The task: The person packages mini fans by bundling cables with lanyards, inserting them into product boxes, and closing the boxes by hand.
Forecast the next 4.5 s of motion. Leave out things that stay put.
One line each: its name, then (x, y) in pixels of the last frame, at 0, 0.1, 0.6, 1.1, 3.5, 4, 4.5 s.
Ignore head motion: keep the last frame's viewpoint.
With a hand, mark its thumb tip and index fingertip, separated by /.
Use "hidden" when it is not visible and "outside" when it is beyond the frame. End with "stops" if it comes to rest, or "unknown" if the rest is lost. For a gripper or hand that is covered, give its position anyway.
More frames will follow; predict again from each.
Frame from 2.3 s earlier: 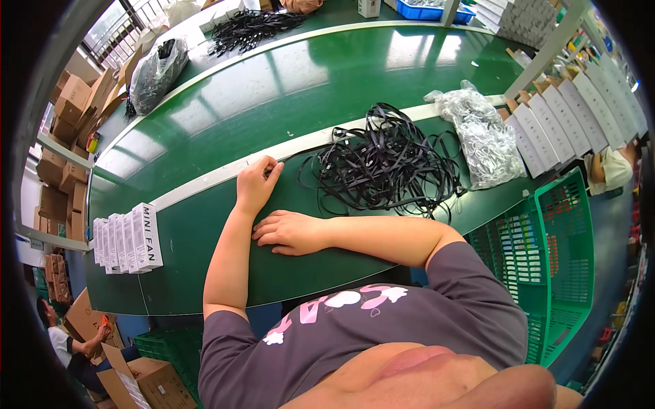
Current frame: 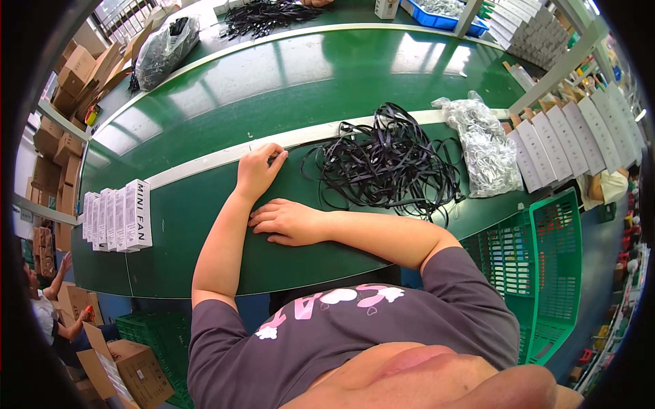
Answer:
black lanyard: (281, 152) (281, 152) (280, 153) (280, 154) (295, 140) stops
left hand: (284, 154)/(279, 153) (284, 154)/(279, 153) (284, 153)/(278, 152) (284, 154)/(278, 155) (297, 147)/(290, 149) stops

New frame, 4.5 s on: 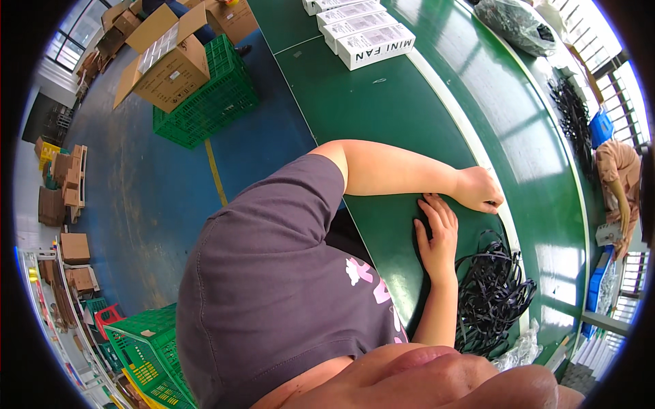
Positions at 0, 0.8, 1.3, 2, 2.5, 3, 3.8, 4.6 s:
black lanyard: (497, 211) (498, 210) (498, 210) (507, 221) (529, 215) (513, 212) (521, 276) (477, 252)
left hand: (492, 213)/(488, 206) (493, 213)/(488, 206) (493, 213)/(488, 205) (498, 197)/(492, 193) outside/(461, 4) outside (490, 235)/(545, 171) (508, 209)/(484, 215)

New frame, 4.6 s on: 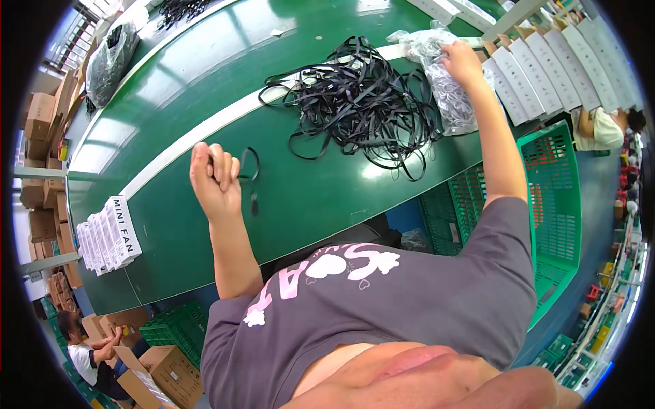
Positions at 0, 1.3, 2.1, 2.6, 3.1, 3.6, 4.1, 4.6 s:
black lanyard: (249, 167) (277, 130) (303, 161) (326, 114) (401, 46) (386, 54) (381, 57) (162, 125)
coiled white cable: hidden (266, 113) (307, 179) (321, 131) (392, 46) (379, 59) (374, 63) (158, 141)
white mini fan box: (435, 8) (435, 8) (435, 8) (435, 8) (384, 5) (333, 4) (198, 131) (204, 164)
left hand: (197, 146)/(207, 169) (273, 142)/(278, 144) (297, 161)/(289, 166) (327, 118)/(332, 145) (387, 12)/(383, 4) (334, 11)/outside (230, 132)/(183, 130) (149, 127)/(145, 105)
right hand: (444, 55)/(441, 51) (279, 111)/(277, 108) (315, 165)/(309, 162) (335, 116)/(333, 109) (398, 56)/(398, 50) (388, 61)/(380, 46) (383, 62)/(382, 54) (180, 120)/(162, 105)

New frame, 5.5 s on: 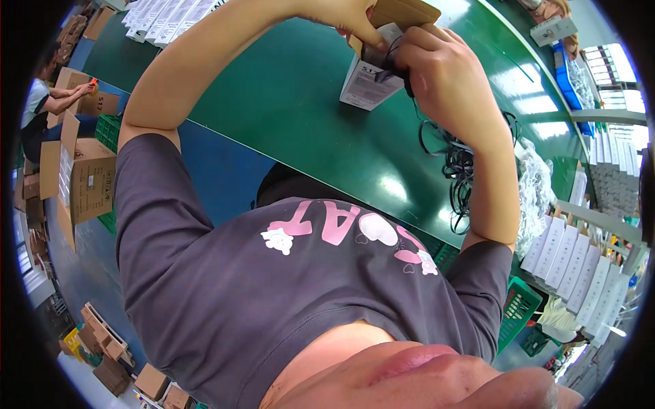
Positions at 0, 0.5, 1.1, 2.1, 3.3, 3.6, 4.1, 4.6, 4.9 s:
black lanyard: (397, 59) (394, 65) (398, 74) (393, 78) hidden hidden hidden hidden hidden
coiled white cable: (414, 48) (399, 56) hidden hidden hidden hidden hidden hidden hidden
white mini fan box: (376, 72) (375, 76) (382, 92) (375, 99) (413, 87) (424, 82) (427, 87) (306, 21) (211, 12)
left hand: (377, 43)/(355, 24) (381, 44)/(341, 28) (396, 56)/(356, 36) (369, 40)/(371, 14) (387, 84)/(407, 52) (389, 85)/(408, 55) (379, 97)/(407, 62) (326, 58)/(289, 7) (231, 25)/outside
right hand: (419, 60)/(409, 52) (446, 74)/(440, 62) (409, 102)/(413, 80) (450, 98)/(448, 73) (395, 92)/(421, 51) (398, 96)/(422, 58) (399, 96)/(414, 76) (362, 105)/(368, 86) (339, 119)/(333, 101)

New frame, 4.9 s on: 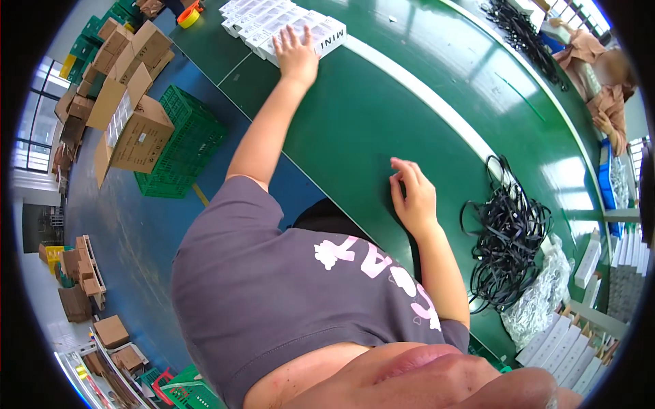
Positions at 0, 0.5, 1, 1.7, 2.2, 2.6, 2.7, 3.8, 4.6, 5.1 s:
black lanyard: hidden hidden (495, 144) (423, 124) (385, 144) (383, 180) (385, 180) (385, 250) (450, 181) (443, 194)
left hand: (326, 56)/(319, 26) (468, 144)/(481, 125) (498, 133)/(493, 131) outside (390, 37)/(397, 47) (374, 61)/(388, 79) (360, 62)/(371, 75) (474, 90)/(475, 78) (467, 140)/(453, 144) (465, 175)/(465, 181)
right hand: (398, 178)/(398, 161) (392, 176)/(393, 168) (472, 168)/(487, 157) (489, 178)/(510, 158) (400, 212)/(400, 182) (375, 240)/(384, 238) (394, 238)/(404, 238) (386, 264)/(386, 250) (552, 279)/(553, 274) (566, 276)/(564, 279)

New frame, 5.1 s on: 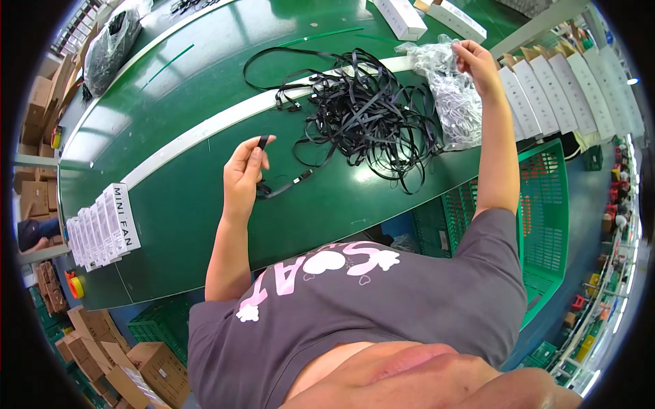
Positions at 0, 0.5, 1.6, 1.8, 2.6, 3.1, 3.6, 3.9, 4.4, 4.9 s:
black lanyard: (266, 179) (271, 186) (287, 162) (270, 142) (272, 139) (305, 145) (324, 102) (326, 101) (311, 125) (189, 135)
coiled white cable: (456, 48) (258, 157) (297, 171) (258, 138) (261, 142) (292, 153) (309, 100) (310, 103) (295, 133) (185, 151)
white mini fan box: (400, 17) (400, 17) (400, 17) (400, 17) (400, 17) (400, 17) (335, 17) (296, 5) (231, 138) (231, 144)
left hand: (256, 148)/(264, 148) (254, 144)/(245, 115) (277, 159)/(281, 164) (273, 156)/(275, 159) (286, 159)/(284, 160) (295, 135)/(309, 152) (356, 24)/outside (305, 21)/outside (222, 147)/(156, 136) (199, 127)/(198, 119)
right hand: (445, 50)/(448, 53) (265, 145)/(250, 140) (290, 159)/(289, 157) (278, 144)/(276, 140) (279, 131)/(278, 129) (316, 134)/(312, 130) (334, 96)/(332, 90) (338, 95)/(336, 88) (315, 121)/(308, 100) (200, 127)/(190, 104)

